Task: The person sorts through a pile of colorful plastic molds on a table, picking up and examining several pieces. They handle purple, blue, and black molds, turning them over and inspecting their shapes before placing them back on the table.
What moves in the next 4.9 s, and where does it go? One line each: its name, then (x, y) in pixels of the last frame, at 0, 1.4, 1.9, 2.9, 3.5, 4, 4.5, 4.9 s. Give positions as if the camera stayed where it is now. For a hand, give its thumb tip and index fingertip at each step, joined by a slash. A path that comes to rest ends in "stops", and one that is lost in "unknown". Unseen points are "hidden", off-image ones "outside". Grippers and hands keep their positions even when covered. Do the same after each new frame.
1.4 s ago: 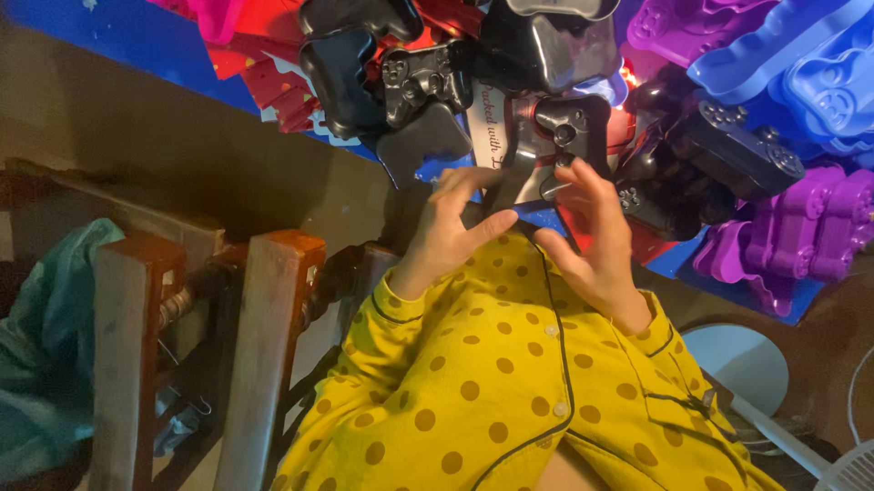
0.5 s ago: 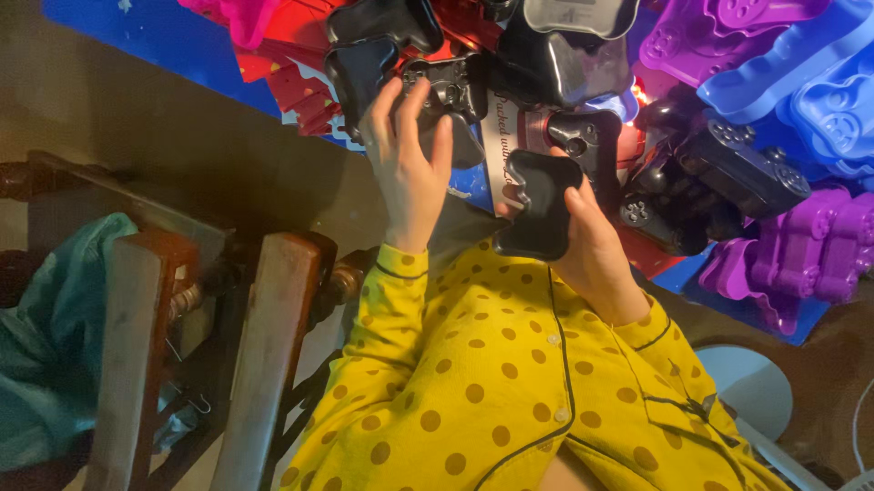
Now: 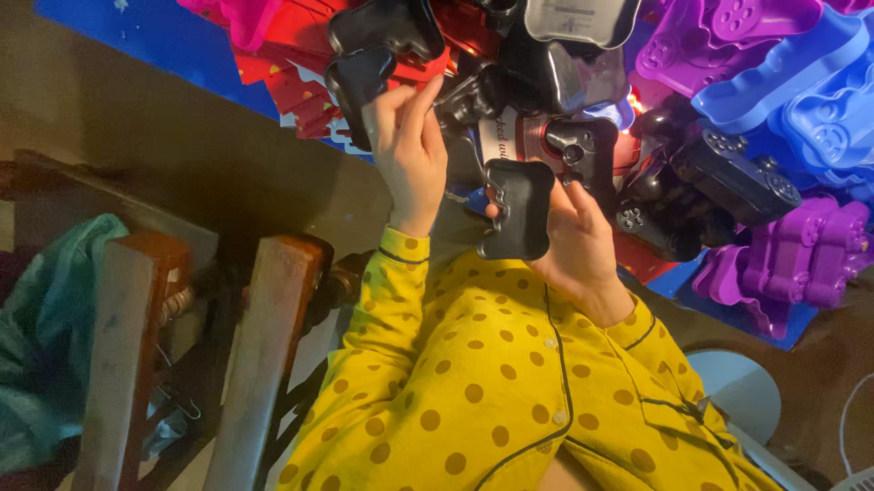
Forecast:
black controller back shell: (516, 209) (569, 188) (583, 188) (585, 192) (556, 211) (525, 209) (508, 207) (471, 173)
black controller front shell: (467, 95) (539, 182) (558, 186) (561, 191) (555, 224) (528, 227) (507, 218) (508, 201)
left hand: (429, 111)/(436, 82) (547, 241)/(519, 168) (559, 253)/(542, 174) (564, 257)/(552, 174) (536, 251)/(537, 190) (516, 245)/(499, 186) (512, 245)/(504, 195) (483, 206)/(467, 172)
right hand: (576, 178)/(523, 161) (560, 239)/(589, 179) (574, 243)/(602, 182) (593, 247)/(603, 185) (605, 230)/(597, 175) (549, 254)/(576, 182) (527, 239)/(549, 198) (556, 219)/(564, 187)

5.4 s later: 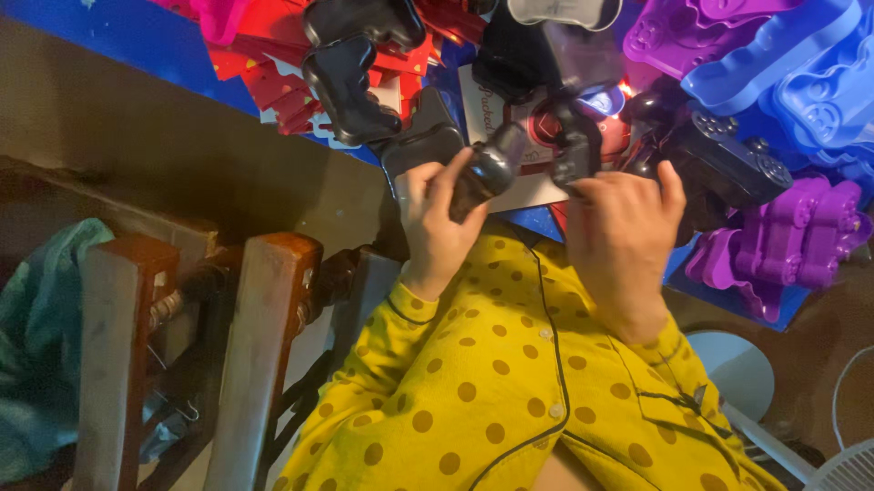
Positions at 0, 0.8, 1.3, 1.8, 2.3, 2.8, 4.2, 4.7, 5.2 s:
black controller front shell: (497, 169) (548, 155) (579, 146) stops
black controller front shell: (574, 143) (545, 148) (519, 149) (502, 162) (500, 157) (525, 152) (545, 162) (547, 170) (550, 171)
black controller back shell: (418, 153) (418, 153) (418, 153) (418, 153) (418, 153) (432, 140) (517, 165) (518, 169) (523, 171)
left hand: (482, 198)/(465, 155) (501, 177)/(511, 140) (496, 187)/(504, 161) (485, 204)/(500, 184) (488, 210)/(491, 193) (442, 171)/(424, 115) (518, 223)/(497, 131) (523, 233)/(510, 140) (526, 239)/(510, 147)
right hand: (575, 197)/(579, 190) (539, 220)/(553, 197) (508, 214)/(559, 134) (509, 193)/(549, 128) (495, 201)/(520, 131) (514, 187)/(533, 125) (540, 208)/(557, 124) (535, 208)/(556, 125) (536, 219)/(558, 129)

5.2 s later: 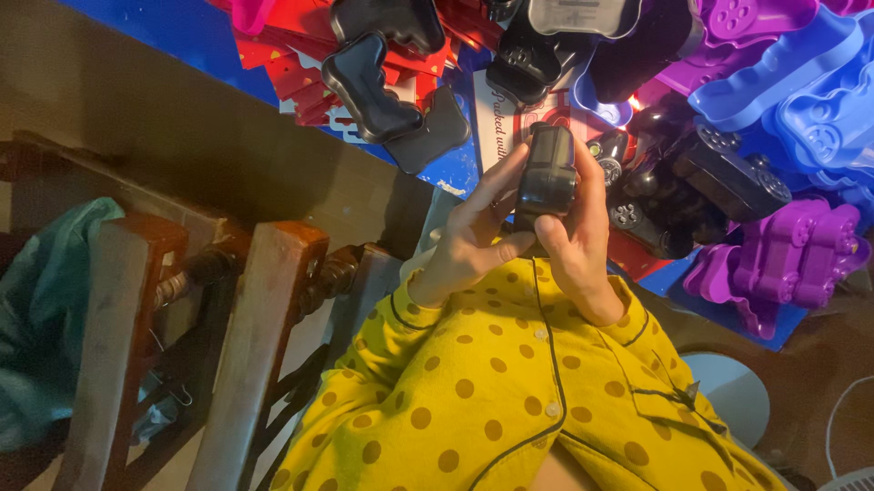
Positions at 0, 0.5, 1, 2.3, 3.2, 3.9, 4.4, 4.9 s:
black controller front shell: (560, 175) (552, 184) (525, 200) (471, 141) (469, 146) (478, 133) stops
black controller back shell: (366, 87) (366, 87) (366, 87) (366, 87) (390, 95) (420, 111) (432, 119) (430, 125)
left hand: (532, 243)/(521, 152) (550, 251)/(525, 152) (522, 233)/(514, 153) (468, 175)/(428, 127) (378, 116)/(360, 98) (403, 123)/(390, 95) (431, 142)/(430, 133) (430, 146)/(429, 137)
right hand: (543, 223)/(569, 138) (580, 235)/(576, 138) (565, 199)/(547, 168) (490, 196)/(505, 155) (469, 203)/(469, 180) (464, 161)/(468, 121) (433, 170)/(437, 114) (457, 166)/(470, 111)

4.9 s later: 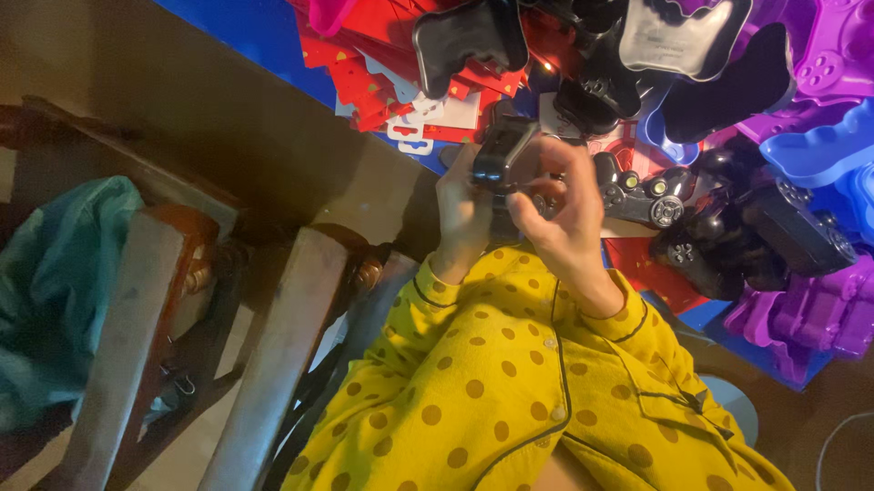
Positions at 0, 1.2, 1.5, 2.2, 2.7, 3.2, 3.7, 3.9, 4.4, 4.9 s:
black controller back shell: (511, 155) (652, 175) (659, 187) (672, 188) (664, 186) (652, 195) (620, 206) (607, 210) (607, 213) (635, 188)
black controller front shell: (599, 93) (599, 93) (604, 96) (606, 160) (619, 184) (577, 175) (561, 202) (565, 208) (578, 212) (606, 183)
black controller back shell: (488, 158) (526, 118) (519, 146) stops
left hand: (489, 167)/(490, 158) (507, 142)/(508, 123) (587, 127)/(603, 101) (602, 241)/(594, 223) (616, 238)/(609, 218) (568, 195)/(565, 176) (545, 184)/(577, 160) (552, 184)/(589, 176) (554, 189)/(597, 178) (611, 228)/(588, 150)
right hand: (523, 194)/(545, 142) (681, 178)/(641, 154) (687, 193)/(646, 164) (692, 199)/(659, 156) (620, 226)/(640, 171) (634, 215)/(655, 155) (611, 235)/(600, 206) (598, 242)/(558, 231) (629, 237)/(630, 195) (629, 252)/(640, 191)

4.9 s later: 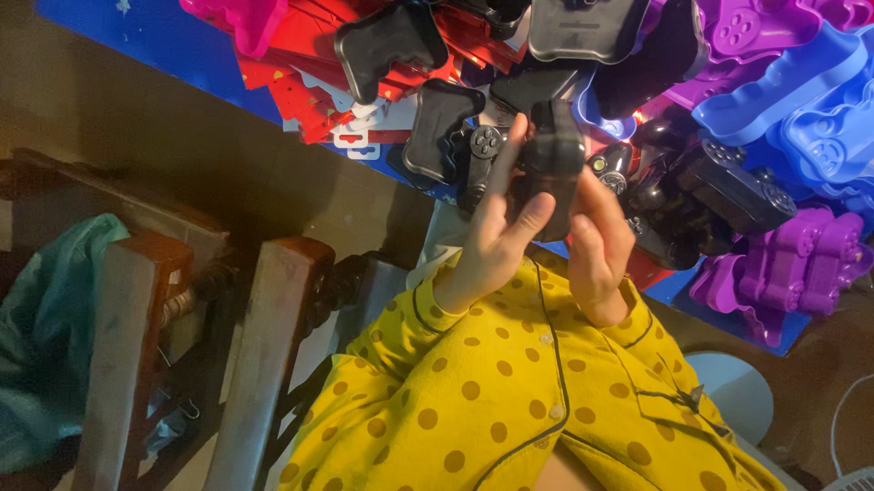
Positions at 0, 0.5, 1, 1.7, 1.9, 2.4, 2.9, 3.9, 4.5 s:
black controller back shell: (564, 157) (596, 166) (587, 168) (583, 172) (583, 171) (570, 173) (572, 159) (567, 139) (567, 139)
black controller front shell: (539, 157) (547, 168) (551, 171) (551, 175) (551, 173) (542, 175) (550, 162) hidden hidden
left hand: (546, 200)/(519, 126) (557, 234)/(521, 135) (562, 243)/(529, 141) (560, 245)/(534, 144) (560, 243)/(535, 140) (554, 240)/(530, 143) (525, 192)/(501, 123) (428, 157)/(419, 132) (404, 132)/(401, 100)
right hand: (575, 223)/(577, 161) (590, 234)/(591, 176) (579, 242)/(581, 177) (572, 242)/(571, 187) (566, 238)/(569, 189) (553, 234)/(553, 193) (566, 211)/(598, 151) (487, 218)/(485, 201) (500, 168)/(495, 141)

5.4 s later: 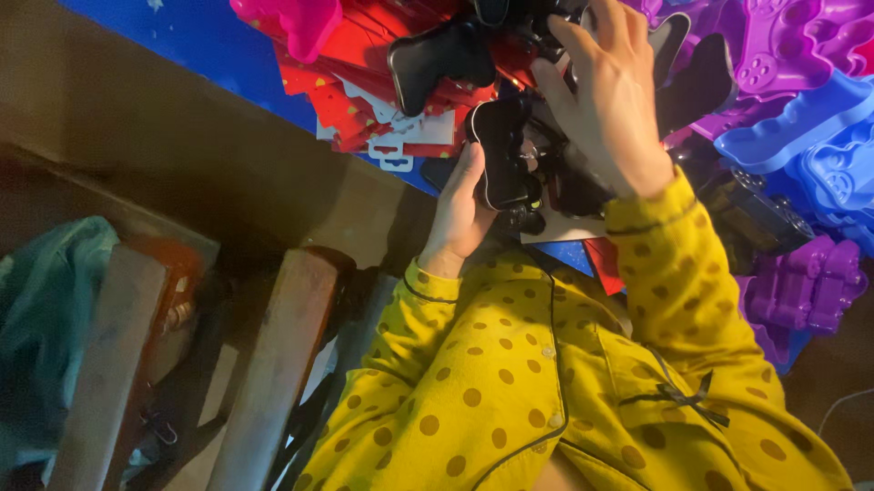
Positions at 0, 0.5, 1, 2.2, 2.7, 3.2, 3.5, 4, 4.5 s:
black controller back shell: (500, 150) (499, 137) (514, 131) (597, 172) (602, 181) (603, 183) (600, 188) (596, 186) (600, 198)
black controller front shell: (563, 25) (566, 4) (568, 145) (625, 183) (624, 185) (624, 187) (621, 192) (617, 190) (620, 201)
left hand: (472, 149)/(504, 131) (475, 137)/(503, 113) (498, 156)/(531, 108) (569, 237)/(574, 165) (583, 244)/(577, 168) (582, 250)/(574, 175) (579, 254)/(574, 175) (576, 254)/(571, 175) (575, 262)/(574, 190)
right hand: (548, 75)/(562, 29) (573, 51)/outside (602, 186)/(637, 103) (593, 249)/(619, 191) (586, 247)/(616, 194) (586, 253)/(612, 198) (583, 253)/(613, 199) (580, 256)/(605, 203) (574, 260)/(596, 212)

